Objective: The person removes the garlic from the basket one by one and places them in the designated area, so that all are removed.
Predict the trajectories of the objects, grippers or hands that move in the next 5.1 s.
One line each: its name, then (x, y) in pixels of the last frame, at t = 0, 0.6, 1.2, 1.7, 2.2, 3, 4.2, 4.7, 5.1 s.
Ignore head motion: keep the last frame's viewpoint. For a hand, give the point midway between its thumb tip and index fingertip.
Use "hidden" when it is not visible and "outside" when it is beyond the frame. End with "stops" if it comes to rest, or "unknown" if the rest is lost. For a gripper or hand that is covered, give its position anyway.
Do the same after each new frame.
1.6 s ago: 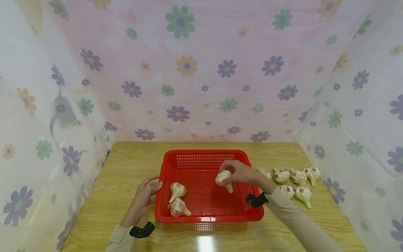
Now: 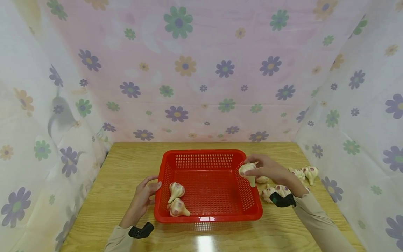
white garlic bulb: (248, 172) (256, 171) (269, 172) (280, 174) (292, 175) (309, 180) (321, 189) stops
right hand: (251, 169) (258, 167) (270, 168) (284, 168) (294, 169) (311, 173) (324, 182) (324, 185) unknown

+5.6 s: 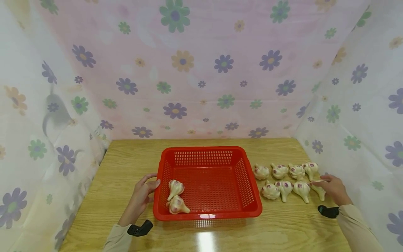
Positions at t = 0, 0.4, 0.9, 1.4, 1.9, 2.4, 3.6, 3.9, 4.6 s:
right hand: (324, 179) (322, 177) (296, 166) (265, 164) (243, 165) (232, 169) (212, 173) (207, 176) (192, 181)

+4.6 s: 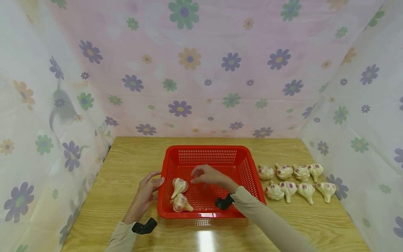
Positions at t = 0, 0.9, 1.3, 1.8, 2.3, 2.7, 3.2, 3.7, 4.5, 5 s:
white garlic bulb: (179, 186) (179, 186) (178, 188) (179, 187) (182, 184) (186, 181) (190, 175) (197, 173) (207, 171) (214, 170)
right hand: (196, 180) (183, 184) (182, 184) (182, 184) (185, 182) (190, 179) (195, 173) (202, 170) (212, 169) (219, 167)

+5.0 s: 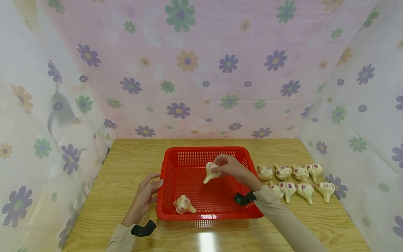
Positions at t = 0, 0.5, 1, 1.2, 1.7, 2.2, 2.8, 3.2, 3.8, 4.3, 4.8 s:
white garlic bulb: (213, 171) (220, 168) (228, 167) (232, 167) (239, 166) (249, 166) (266, 168) (274, 169) (275, 179) (278, 191) (280, 199)
right hand: (218, 168) (226, 165) (235, 164) (238, 164) (246, 164) (256, 162) (273, 164) (281, 167) (283, 175) (283, 187) (283, 195)

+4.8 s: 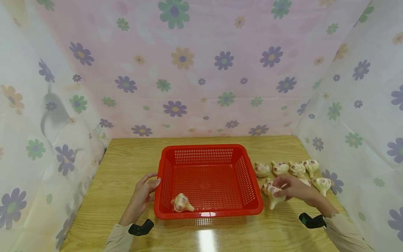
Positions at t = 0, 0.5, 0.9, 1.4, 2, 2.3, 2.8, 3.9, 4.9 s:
white garlic bulb: (276, 196) (277, 201) (278, 205) stops
right hand: (280, 191) (280, 197) (284, 200) (282, 201) (283, 201) (284, 201) (277, 191) (236, 173) (205, 181)

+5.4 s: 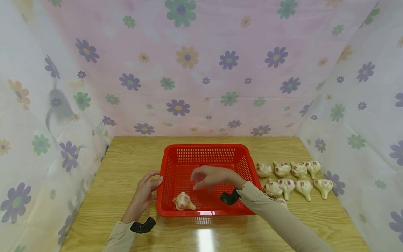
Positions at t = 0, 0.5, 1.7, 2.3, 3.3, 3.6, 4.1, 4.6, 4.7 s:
white garlic bulb: (183, 202) (183, 202) (181, 202) (182, 202) (193, 191) (197, 189) (204, 184) (210, 181) (211, 181)
right hand: (197, 187) (190, 195) (185, 203) (184, 204) (196, 194) (200, 192) (207, 188) (213, 184) (214, 183)

